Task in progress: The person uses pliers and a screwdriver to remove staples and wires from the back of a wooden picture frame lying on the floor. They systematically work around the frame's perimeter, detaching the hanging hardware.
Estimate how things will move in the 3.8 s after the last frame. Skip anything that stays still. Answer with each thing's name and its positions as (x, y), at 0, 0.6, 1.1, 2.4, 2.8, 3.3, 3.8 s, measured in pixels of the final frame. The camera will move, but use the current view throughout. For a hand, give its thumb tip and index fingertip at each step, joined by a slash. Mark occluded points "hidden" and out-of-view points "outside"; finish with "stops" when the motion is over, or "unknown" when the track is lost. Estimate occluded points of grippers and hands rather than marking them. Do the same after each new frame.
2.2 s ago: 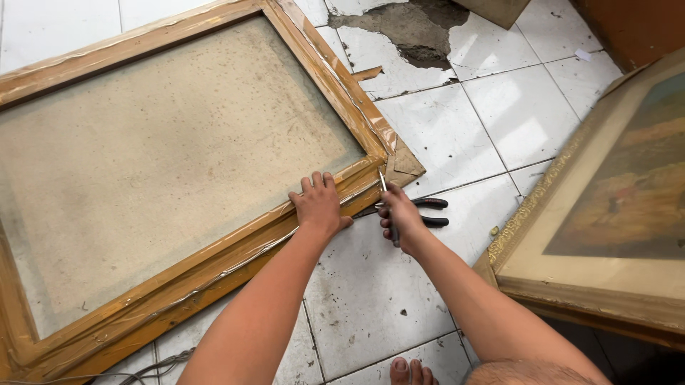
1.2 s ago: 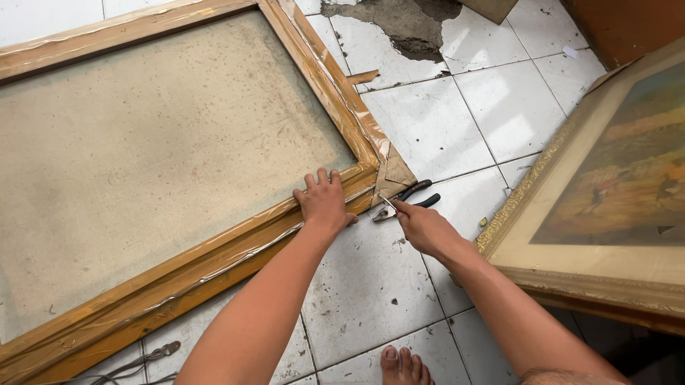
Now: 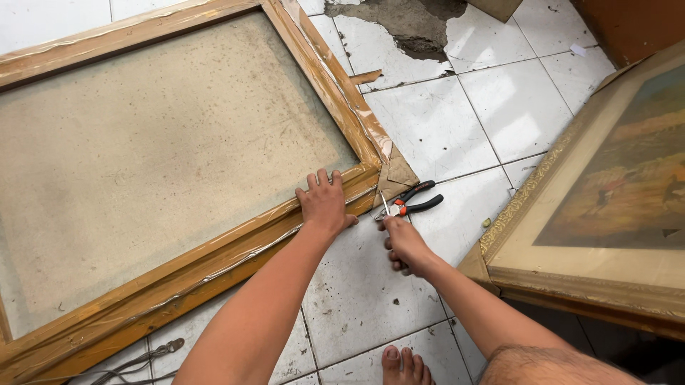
red-collared screwdriver: (390, 217) (428, 197) (420, 201) (414, 190) (407, 181) (400, 186) (399, 184)
left hand: (355, 221)/(335, 175) (360, 220)/(338, 174) (367, 217)/(348, 169) stops
right hand: (389, 220)/(379, 232) (426, 201)/(427, 190) (424, 210)/(421, 199) (411, 197)/(412, 195) (411, 186)/(405, 178) (397, 193)/(391, 183) (407, 177)/(409, 188)

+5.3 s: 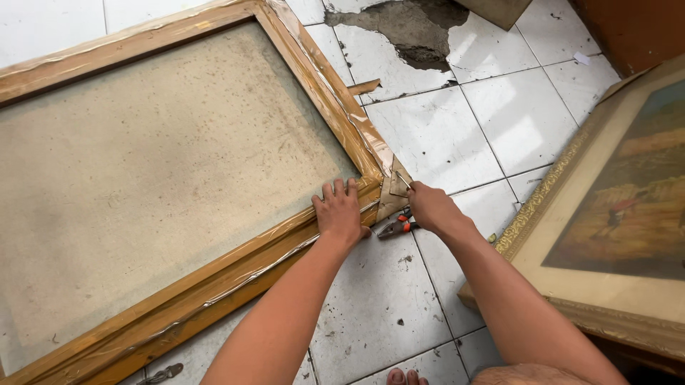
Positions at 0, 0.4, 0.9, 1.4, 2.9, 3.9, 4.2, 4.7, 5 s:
red-collared screwdriver: (412, 189) (397, 190) (371, 169) (262, 126) (356, 216) (306, 217) (295, 228) stops
black and orange pliers: (400, 224) (400, 224) (400, 224) (400, 224) (400, 224) (426, 230) (410, 231) (399, 242) (410, 228)
left hand: (366, 234)/(350, 183) (362, 230)/(349, 182) (374, 142)/(359, 161) (248, 99)/(275, 133) (361, 233)/(337, 218) (297, 226)/(291, 220) (287, 235)/(281, 229) stops
right hand: (413, 193)/(412, 191) (396, 184)/(395, 185) (367, 181)/(361, 171) (277, 192)/(294, 204) (414, 192)/(416, 186) (419, 237)/(421, 239) (407, 242)/(414, 244) (403, 224)/(405, 244) (402, 216)/(396, 238)

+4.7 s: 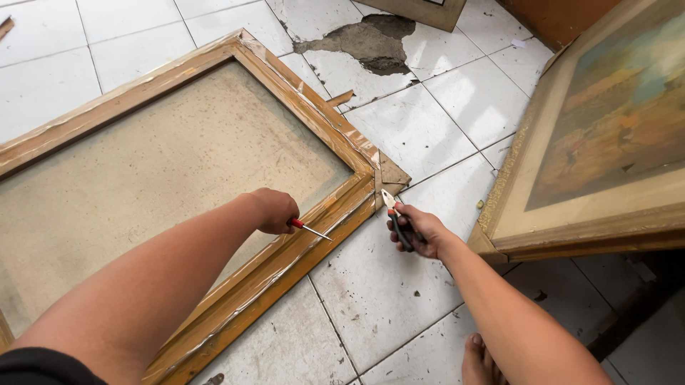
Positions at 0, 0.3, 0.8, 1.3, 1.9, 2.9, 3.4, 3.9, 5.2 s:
red-collared screwdriver: (300, 225) (298, 228) (301, 232) (303, 227) (306, 225) (306, 224) (304, 223) (315, 213) (314, 213)
black and orange pliers: (396, 215) (403, 202) (397, 199) (401, 201) (398, 180) (401, 172) (407, 179) (419, 193) (408, 199)
left hand: (292, 232)/(287, 228) (289, 235)/(285, 231) (292, 238)/(287, 234) (295, 232)/(305, 223) (298, 232)/(314, 215) (296, 232)/(314, 215) (295, 231)/(312, 217) (305, 220)/(315, 215) (304, 220)/(311, 218)
right hand: (397, 206)/(402, 223) (394, 200)/(394, 221) (401, 212)/(408, 209) (402, 185)/(403, 208) (396, 186)/(413, 199) (400, 183)/(416, 181) (411, 171)/(410, 182) (414, 204)/(424, 214) (409, 207)/(420, 218)

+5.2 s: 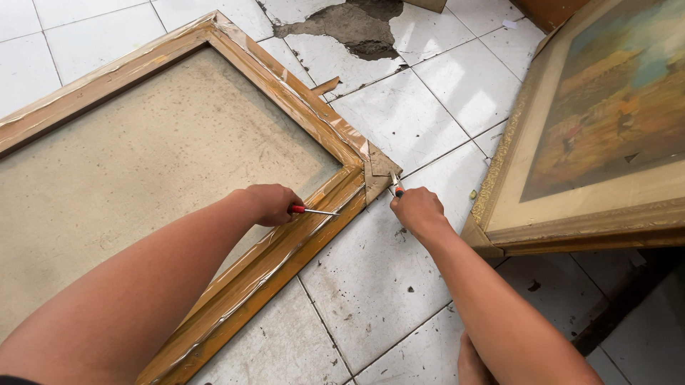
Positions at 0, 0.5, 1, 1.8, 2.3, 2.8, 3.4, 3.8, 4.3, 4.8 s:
red-collared screwdriver: (301, 210) (299, 211) (299, 213) (298, 214) (299, 212) (294, 216) (292, 215) (294, 215) (304, 208) (384, 163)
black and orange pliers: (399, 191) (404, 186) (416, 176) (409, 195) (408, 220) (408, 234) stops
cardboard corner protector: (380, 171) (380, 171) (380, 171) (380, 171) (380, 171) (374, 170) (384, 167) (393, 173) (392, 174) (396, 164)
left hand: (291, 218)/(298, 216) (290, 220)/(299, 218) (289, 223)/(301, 217) (288, 224)/(301, 218) (289, 221)/(299, 218) (282, 225)/(298, 218) (280, 221)/(300, 215) (283, 222)/(303, 216) (300, 221)/(302, 216) (378, 165)/(372, 186)
right hand: (400, 199)/(411, 211) (406, 196)/(418, 203) (420, 191)/(423, 186) (403, 185)/(406, 206) (409, 230)/(419, 233) (376, 172)/(382, 151) (382, 161)/(388, 158) (397, 198)/(402, 171) (400, 186)/(393, 166) (386, 184)/(393, 172)

